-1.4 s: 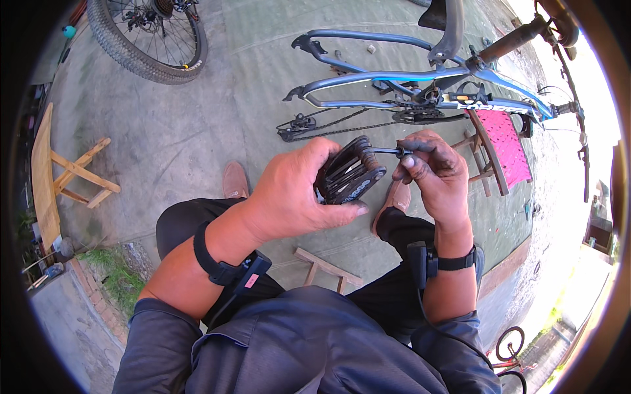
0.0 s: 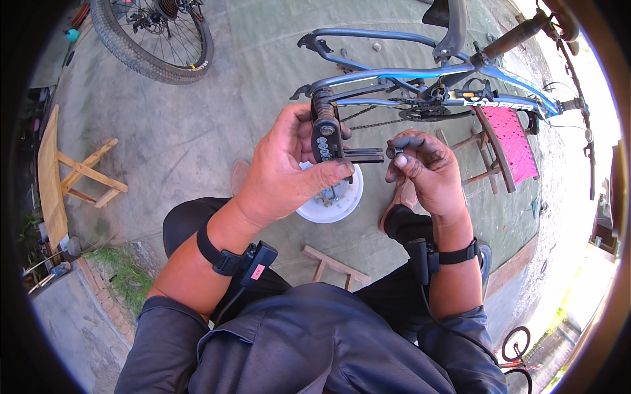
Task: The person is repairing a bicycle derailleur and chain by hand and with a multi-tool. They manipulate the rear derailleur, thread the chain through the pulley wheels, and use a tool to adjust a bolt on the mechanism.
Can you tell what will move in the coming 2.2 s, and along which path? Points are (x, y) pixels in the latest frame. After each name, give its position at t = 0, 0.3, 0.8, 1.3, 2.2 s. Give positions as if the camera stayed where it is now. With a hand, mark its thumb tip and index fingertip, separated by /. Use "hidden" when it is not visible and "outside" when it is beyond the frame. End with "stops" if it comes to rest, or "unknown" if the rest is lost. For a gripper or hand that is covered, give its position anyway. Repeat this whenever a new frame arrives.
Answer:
black folding multi-tool: (330, 136) (330, 140) (349, 159) (352, 180) (374, 197)
small dark metal bolt: (393, 153) (407, 136) (391, 147) hidden hidden
left hand: (350, 172)/(327, 112) (351, 171)/(333, 111) (341, 186)/(345, 138) (349, 219)/(356, 160) (363, 246)/(373, 191)
right hand: (395, 159)/(390, 143) (413, 138)/(406, 127) (398, 148)/(391, 142) (400, 203)/(369, 143) (365, 201)/(375, 173)

